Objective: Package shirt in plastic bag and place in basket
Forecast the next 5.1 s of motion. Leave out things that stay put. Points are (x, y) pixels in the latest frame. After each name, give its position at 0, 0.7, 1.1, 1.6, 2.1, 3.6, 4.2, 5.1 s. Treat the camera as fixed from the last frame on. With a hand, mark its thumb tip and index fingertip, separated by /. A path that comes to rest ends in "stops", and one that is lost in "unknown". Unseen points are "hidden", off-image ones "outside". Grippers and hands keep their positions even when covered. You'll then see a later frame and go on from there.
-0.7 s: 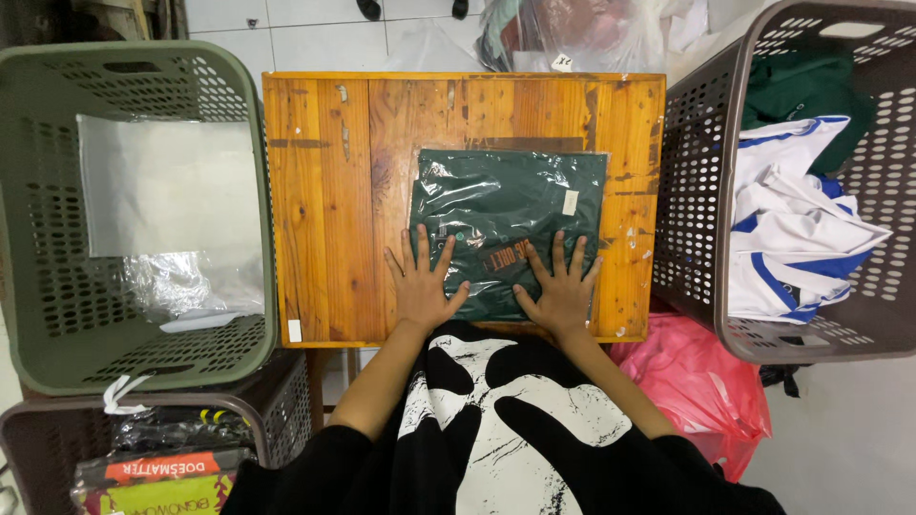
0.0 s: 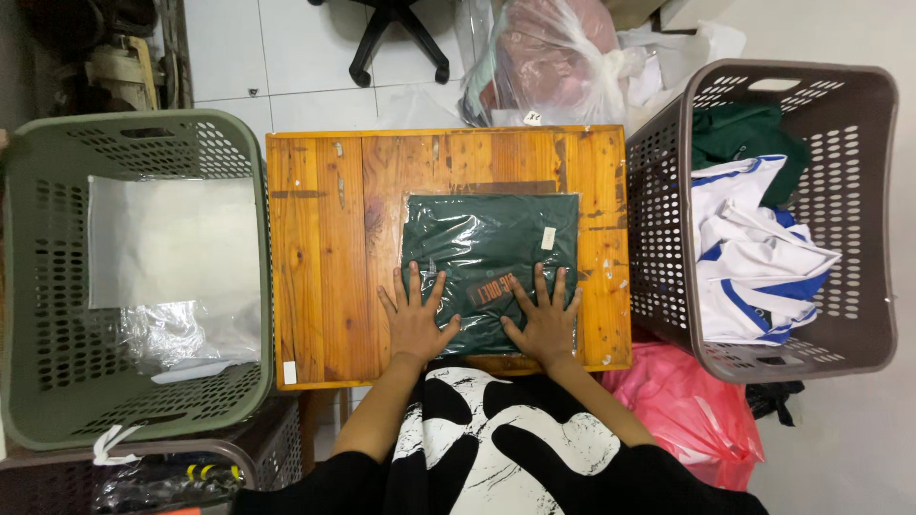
dark green shirt in clear plastic bag: (490, 273) (490, 273) (490, 273) (487, 274) (493, 246) (476, 256) (477, 259) (415, 323)
left hand: (458, 318)/(445, 273) (447, 331)/(440, 288) (448, 278)/(440, 235) (426, 306)/(394, 282) (412, 284)/(395, 266) (421, 344)/(412, 341) (426, 333)/(418, 328) (328, 274)/(329, 248)
right hand: (503, 319)/(510, 279) (503, 326)/(508, 283) (509, 261)/(518, 225) (553, 268)/(576, 254) (561, 235)/(566, 224) (555, 337)/(554, 317) (490, 355)/(496, 312) (500, 344)/(490, 335)

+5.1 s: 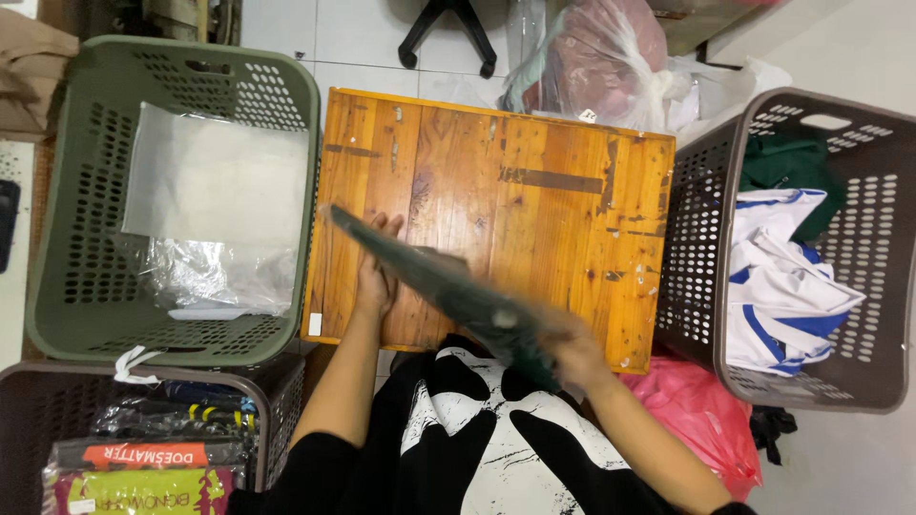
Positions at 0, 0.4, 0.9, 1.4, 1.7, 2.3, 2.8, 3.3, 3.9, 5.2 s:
dark green shirt in clear plastic bag: (451, 296) (507, 252) (510, 239) (506, 242) (505, 244) (501, 240) (443, 217) (263, 255) (54, 465) outside
left hand: (379, 233)/(380, 210) (440, 235)/(432, 227) (437, 226)/(415, 207) (437, 236)/(408, 215) (427, 231)/(416, 221) (433, 230)/(417, 219) (369, 230)/(357, 214) (218, 309)/(193, 300) outside outside
right hand: (538, 326)/(530, 316) (573, 243)/(592, 230) (575, 247)/(590, 247) (570, 248)/(591, 242) (570, 250)/(579, 259) (562, 243)/(574, 252) (521, 198)/(531, 197) (333, 193)/(341, 186) (78, 366)/(76, 354) outside/(73, 492)

